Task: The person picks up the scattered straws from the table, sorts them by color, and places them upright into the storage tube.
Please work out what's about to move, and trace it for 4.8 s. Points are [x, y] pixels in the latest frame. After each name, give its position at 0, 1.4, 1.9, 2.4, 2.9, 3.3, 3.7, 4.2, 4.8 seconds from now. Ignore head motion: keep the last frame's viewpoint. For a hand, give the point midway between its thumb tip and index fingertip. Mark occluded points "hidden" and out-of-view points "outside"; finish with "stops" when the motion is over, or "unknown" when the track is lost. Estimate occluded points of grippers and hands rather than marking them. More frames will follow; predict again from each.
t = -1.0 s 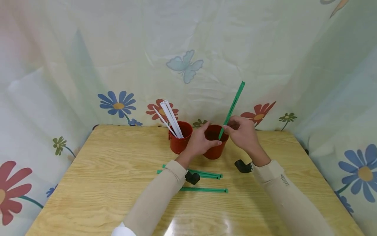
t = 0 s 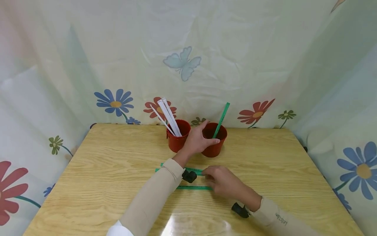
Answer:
green straw: [193, 187] [225, 155] [246, 113] [237, 113] [230, 123] [224, 120] stops
green straw: [187, 173] [187, 173] [187, 173] [187, 173] [187, 173] [187, 173] [187, 173] [187, 173] [189, 183]
right hand: [213, 179] [233, 168] [240, 129] [236, 125] [233, 131] [234, 129] [232, 138] [213, 172] [215, 184]

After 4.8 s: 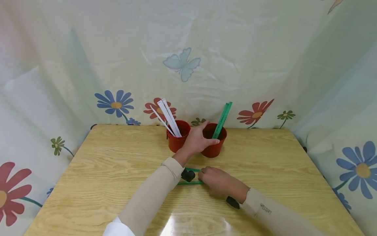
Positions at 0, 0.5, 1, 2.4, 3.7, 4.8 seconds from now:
green straw: [188, 183] [207, 186] [243, 123] [214, 119] stops
green straw: [191, 169] [191, 169] [191, 169] [191, 169] [188, 183] [240, 102]
right hand: [215, 184] [231, 180] [235, 139] [227, 128] [216, 183] [234, 125]

